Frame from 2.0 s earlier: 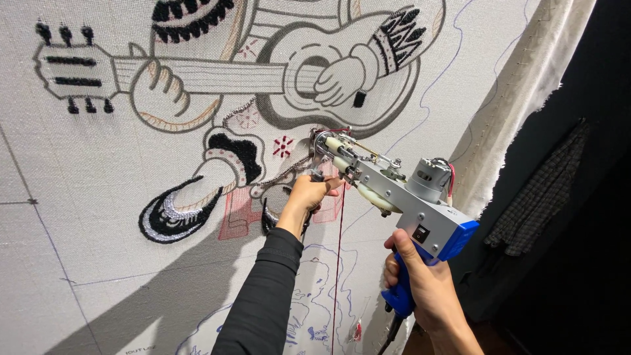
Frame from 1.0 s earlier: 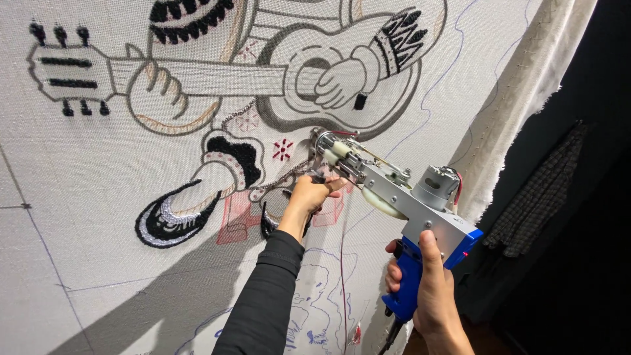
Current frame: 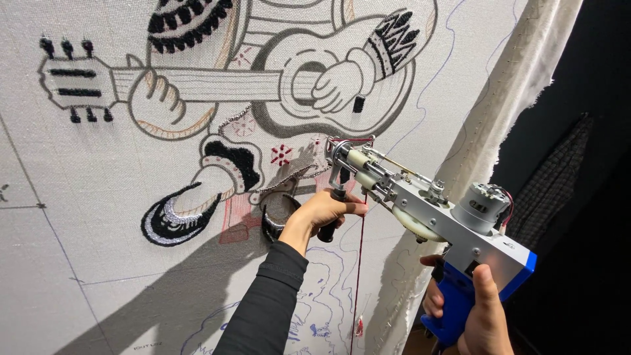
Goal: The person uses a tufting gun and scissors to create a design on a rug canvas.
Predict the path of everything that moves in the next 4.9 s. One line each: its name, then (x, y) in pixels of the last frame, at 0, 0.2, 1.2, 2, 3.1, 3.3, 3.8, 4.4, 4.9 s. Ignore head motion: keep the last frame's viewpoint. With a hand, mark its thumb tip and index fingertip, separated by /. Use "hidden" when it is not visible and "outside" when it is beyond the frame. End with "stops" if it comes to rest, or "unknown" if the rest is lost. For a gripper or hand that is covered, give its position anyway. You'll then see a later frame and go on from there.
silver and blue tufting gun: (449, 229) (445, 226) (445, 226) (430, 213) (433, 212) (447, 222) (466, 233) (473, 240) (465, 239)
left hand: (365, 210)/(361, 209) (363, 217)/(358, 214) (356, 224)/(352, 221) (359, 200)/(349, 201) (357, 198)/(357, 189) (364, 199)/(366, 201) (376, 209)/(368, 205) (318, 170)/(302, 134) (309, 169)/(303, 133)
right hand: (479, 261)/(427, 267) (480, 258)/(426, 266) (477, 256)/(425, 267) (449, 244)/(408, 253) (430, 241)/(405, 251) (452, 256)/(431, 253) (479, 269)/(444, 266) (488, 280)/(444, 275) (477, 280)/(437, 275)

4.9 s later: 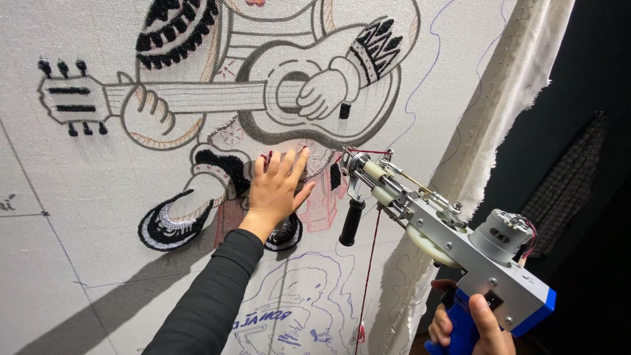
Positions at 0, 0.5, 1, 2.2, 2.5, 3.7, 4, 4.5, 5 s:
silver and blue tufting gun: (465, 250) (459, 254) (440, 248) (433, 243) (431, 242) (397, 232) (400, 239) (398, 236) (403, 234)
left hand: (313, 183)/(306, 149) (308, 190)/(305, 171) (360, 230)/(359, 220) (360, 218)/(356, 221) (361, 217)/(356, 219) (347, 206)/(343, 212) (348, 210)/(343, 206) (348, 207)/(344, 204) (347, 205)/(342, 202)
right hand: (476, 292)/(440, 287) (469, 292)/(435, 289) (455, 287)/(422, 288) (442, 277)/(414, 282) (441, 274)/(413, 280) (377, 269)/(382, 267) (375, 273)/(381, 273) (372, 267)/(380, 273) (374, 265)/(379, 271)

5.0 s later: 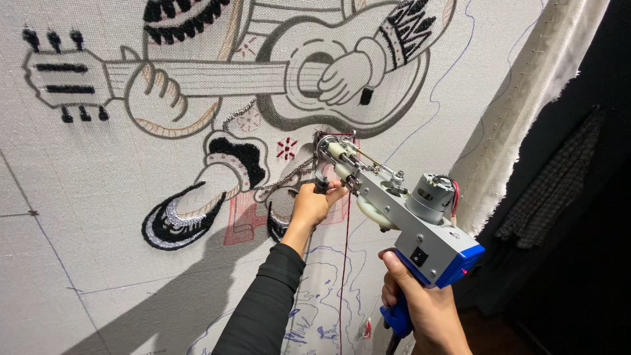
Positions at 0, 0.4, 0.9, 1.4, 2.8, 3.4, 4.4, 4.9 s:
silver and blue tufting gun: (409, 221) (412, 223) (466, 247) (464, 246) (456, 244) (450, 241) (411, 223) (404, 212)
left hand: (347, 191)/(340, 187) (348, 196)/(343, 193) (374, 214)/(370, 205) (376, 214)/(366, 219) (368, 209)/(368, 213) (367, 206)/(366, 210) (359, 193)/(359, 187) (356, 187)/(355, 184)
right hand: (385, 256)/(389, 262) (393, 261)/(393, 263) (452, 291)/(441, 283) (453, 288)/(443, 283) (448, 287)/(441, 277) (439, 284)/(438, 270) (423, 275)/(429, 261) (425, 261)/(435, 249)

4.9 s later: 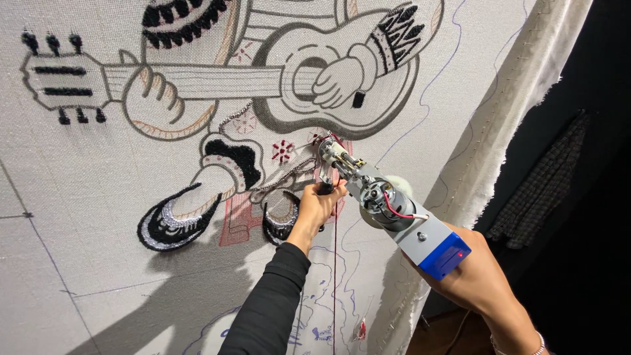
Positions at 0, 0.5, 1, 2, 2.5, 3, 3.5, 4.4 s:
silver and blue tufting gun: (390, 212) (393, 211) (401, 208) (485, 255) (480, 243) (454, 238) (450, 235) (446, 231)
left hand: (346, 189)/(345, 187) (347, 186)/(341, 191) (343, 184)/(342, 181) (387, 223)/(384, 226) (375, 223)/(373, 225) (367, 209)/(361, 215) (362, 209)/(360, 214) (367, 208)/(361, 215)
right hand: (409, 256)/(418, 244) (411, 258)/(416, 248) (406, 254)/(409, 234) (483, 308)/(485, 280) (479, 300)/(469, 272) (455, 291)/(451, 267) (449, 287)/(449, 263) (450, 286)/(450, 261)

